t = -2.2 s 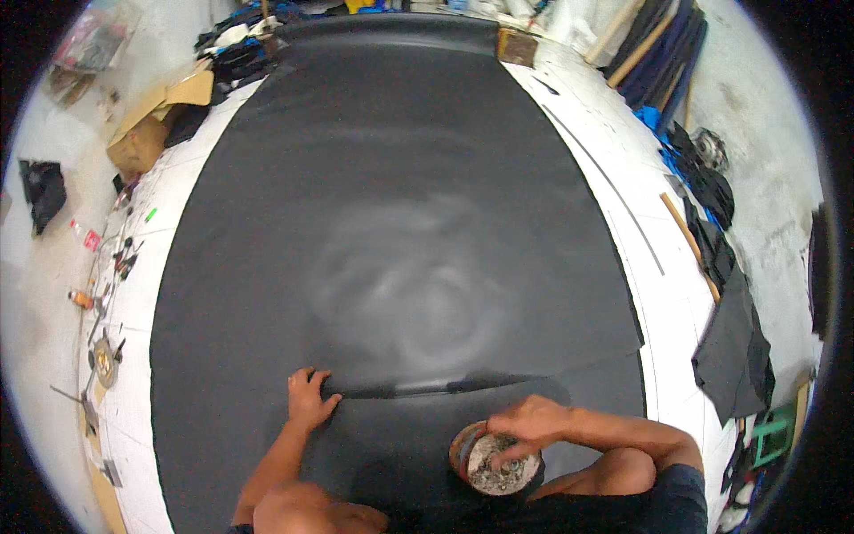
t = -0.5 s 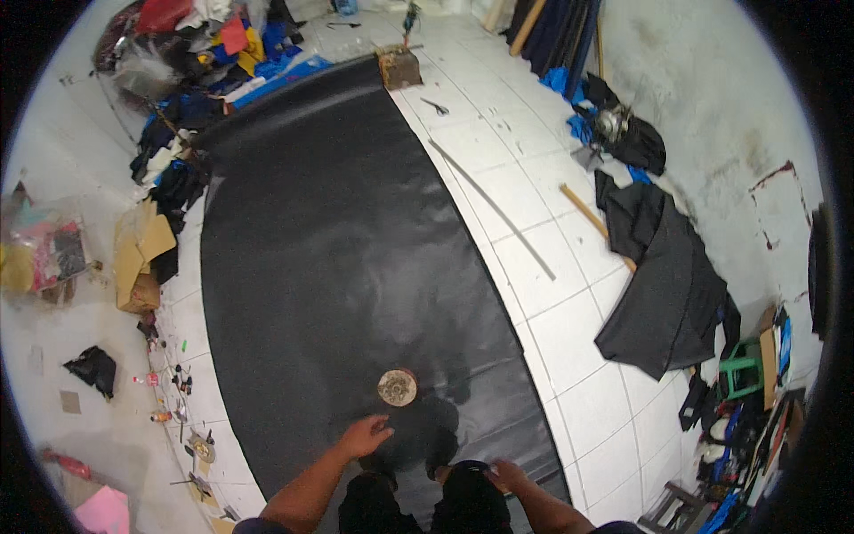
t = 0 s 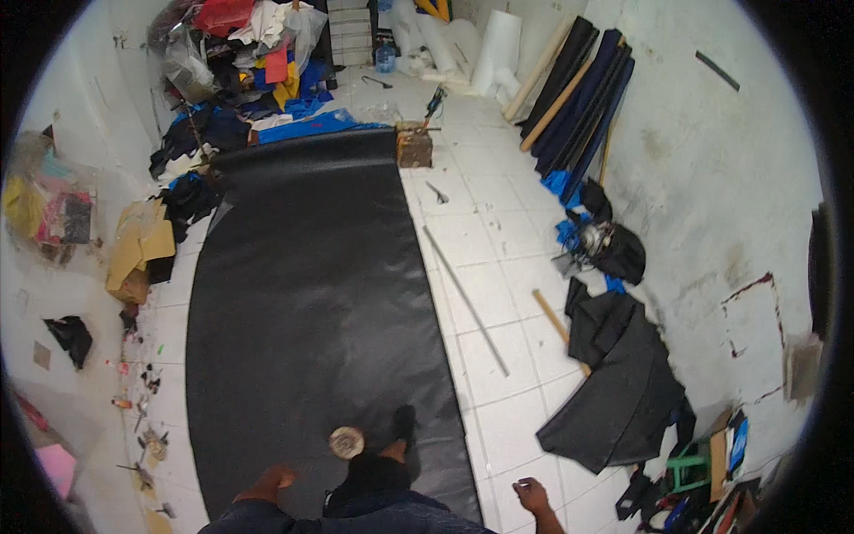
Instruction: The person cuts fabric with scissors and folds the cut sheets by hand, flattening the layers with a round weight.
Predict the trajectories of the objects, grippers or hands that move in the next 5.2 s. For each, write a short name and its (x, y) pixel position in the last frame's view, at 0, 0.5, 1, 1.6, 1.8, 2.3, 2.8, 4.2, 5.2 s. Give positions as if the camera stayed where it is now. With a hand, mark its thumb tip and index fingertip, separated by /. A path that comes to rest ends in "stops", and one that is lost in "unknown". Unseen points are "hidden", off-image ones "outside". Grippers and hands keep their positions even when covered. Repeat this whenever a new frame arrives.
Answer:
black-handled scissors: (438, 194) (438, 194) (438, 194) (438, 194) (438, 194) (438, 194) (438, 194) (427, 225) (423, 221)
black fabric sheet on a roll: (318, 280) (318, 280) (318, 280) (318, 280) (318, 280) (318, 280) (318, 280) (353, 268) (357, 272)
left hand: (298, 472)/(291, 467) (398, 318)/(388, 316) (426, 330)/(417, 338) (435, 201)/(430, 210) (448, 194)/(444, 202) (496, 197)/(496, 207) (427, 218)/(416, 222) (413, 230)/(411, 230) (413, 226)/(410, 225)
right hand: (512, 488)/(520, 487) (522, 481)/(521, 489) (588, 295)/(589, 299) (485, 191)/(482, 192) (481, 174)/(476, 176) (491, 146)/(496, 150) (439, 184)/(441, 183) (437, 217)/(440, 219) (431, 216)/(436, 217)

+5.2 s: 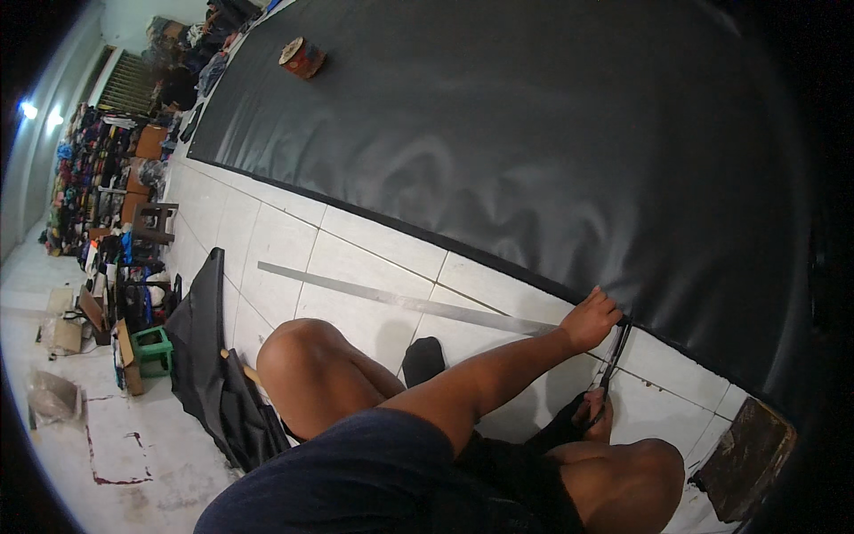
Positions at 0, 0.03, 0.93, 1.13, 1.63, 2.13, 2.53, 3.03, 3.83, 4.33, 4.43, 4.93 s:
black-handled scissors: (611, 367) (610, 367) (603, 372) (602, 362) (601, 361) (609, 344) (612, 338) (625, 309) (641, 257) (648, 231) (653, 219) (661, 180)
black fabric sheet on a roll: (560, 140) (559, 141) (630, 197) (635, 195) (633, 189) (614, 149) stops
left hand: (607, 322)/(614, 315) (607, 323)/(613, 315) (606, 316)/(610, 310) (606, 320)/(614, 309) (605, 322)/(613, 313) (593, 335)/(612, 313) (591, 345)/(609, 315) (585, 343)/(605, 318) (577, 346)/(603, 315) (571, 359)/(598, 324) (577, 357)/(600, 325) (569, 365)/(597, 329)
right hand: (599, 389)/(588, 399) (598, 390)/(588, 400) (592, 385)/(580, 395) (590, 383)/(579, 393) (587, 376)/(581, 392) (597, 363)/(588, 380) (597, 354)/(590, 371) (615, 323)/(604, 340) (635, 265)/(626, 289) (642, 242)/(635, 272) (648, 226)/(642, 257) (655, 183)/(650, 209)

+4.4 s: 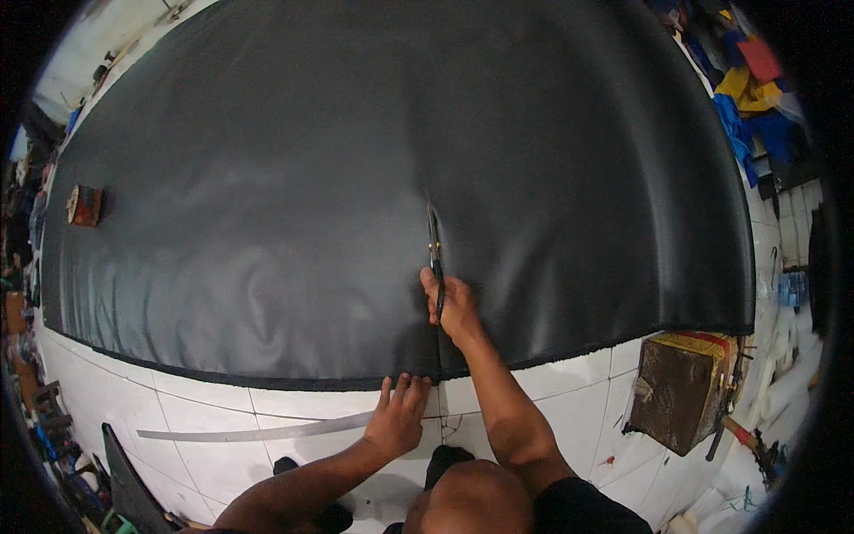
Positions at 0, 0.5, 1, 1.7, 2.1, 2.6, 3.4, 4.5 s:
black-handled scissors: (435, 250) (432, 198) (426, 142) (420, 98) (416, 93) (420, 102) (411, 66) (404, 19)
left hand: (417, 417)/(425, 380) (415, 426)/(424, 383) (417, 423)/(425, 381) (420, 428)/(430, 385) (426, 202)/(399, 161) (427, 189)/(396, 152) (426, 216)/(398, 185) (418, 179)/(388, 159)
right hand: (425, 269)/(434, 301) (419, 215)/(425, 243) (415, 152)/(423, 182) (407, 100)/(416, 127) (402, 99)/(409, 126) (413, 111)/(416, 141) (404, 73)/(408, 99) (395, 23)/(403, 43)

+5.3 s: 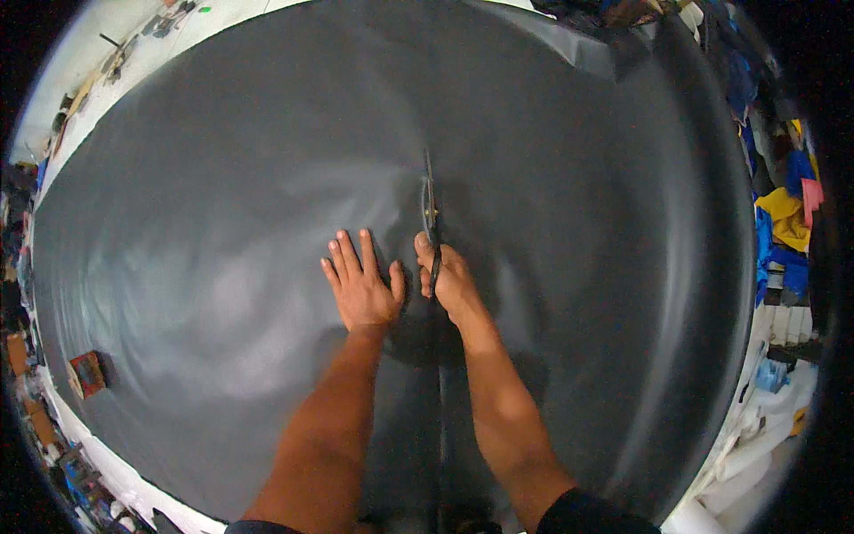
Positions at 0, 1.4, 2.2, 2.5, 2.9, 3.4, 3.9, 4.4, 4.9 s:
black-handled scissors: (431, 218) (414, 32) outside (562, 279) (566, 403) (580, 421) outside outside outside
black fabric sheet on a roll: (467, 240) (467, 240) (467, 240) (467, 240) (467, 240) (467, 240) (467, 240) (467, 240) (596, 372)
left hand: (392, 264)/(361, 231) (396, 283)/(364, 250) (402, 286)/(370, 253) (400, 277)/(368, 245) (408, 262)/(364, 228) (430, 497)/(434, 477) outside outside outside
right hand: (420, 237)/(419, 265) (408, 40)/(412, 71) (407, 16)/(415, 36) (530, 314)/(551, 305) (535, 408)/(556, 410) (536, 407)/(561, 399) (512, 529)/(514, 527) (489, 521)/(493, 522) (464, 524)/(475, 515)

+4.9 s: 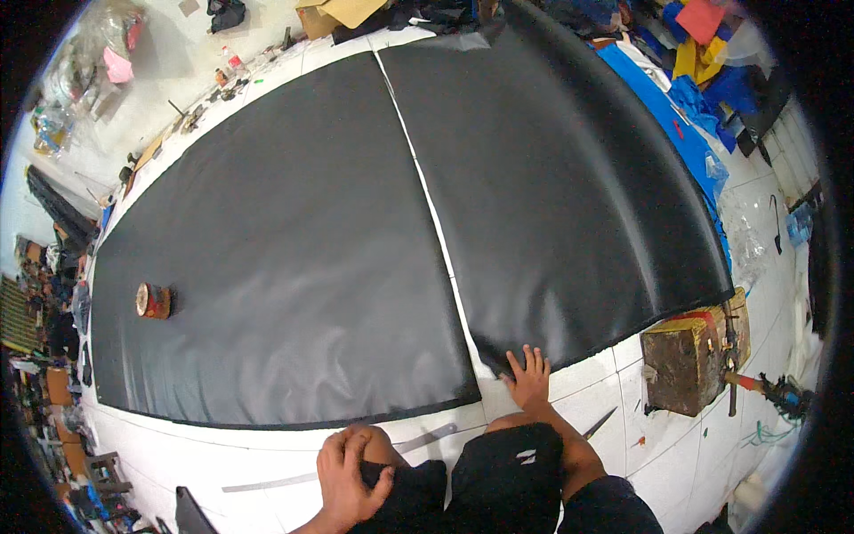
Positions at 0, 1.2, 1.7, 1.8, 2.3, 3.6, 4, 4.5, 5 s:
black fabric sheet on a roll: (554, 194) (602, 15) outside outside outside (129, 152) (98, 183) (73, 226) (103, 225)
left hand: (389, 471)/(366, 436) (580, 66)/(559, 62) outside outside outside/(308, 7) (116, 136)/(115, 142) (103, 152)/(106, 156) (79, 183)/(85, 182) (92, 202)/(94, 204)
right hand: (505, 372)/(511, 352) (782, 235)/(736, 198) outside/(662, 35) (659, 17)/(671, 73) (255, 347)/(295, 355) (74, 356)/(81, 361) (64, 351)/(71, 354) (68, 362)/(73, 363) (79, 370)/(83, 370)

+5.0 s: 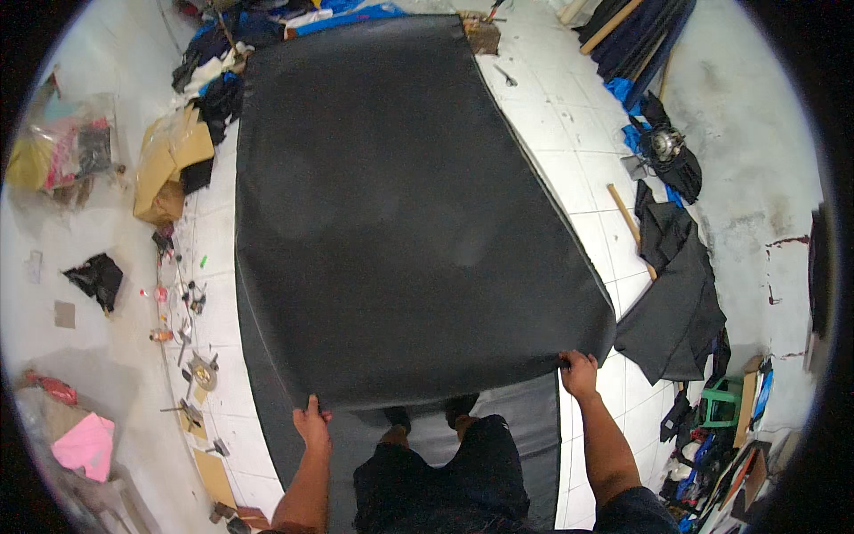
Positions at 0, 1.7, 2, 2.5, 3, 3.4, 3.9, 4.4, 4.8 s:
round can weight: hidden (440, 351) (443, 380) stops
black fabric sheet on a roll: (400, 220) (399, 252) (421, 265) (430, 253) (441, 258) (447, 254) (448, 260) stops
left hand: (312, 399)/(314, 404) (352, 330)/(355, 332) (354, 335)/(354, 338) (349, 334)/(349, 336) (332, 339)/(334, 348) (333, 348)/(334, 355) (328, 351)/(330, 356) stops
right hand: (566, 367)/(562, 357) (442, 358)/(448, 351) (443, 386)/(447, 378) (511, 304)/(519, 312) (548, 303)/(549, 311) (547, 316)/(550, 324) (546, 317)/(549, 324) (550, 314)/(563, 323) (548, 309)/(557, 311)

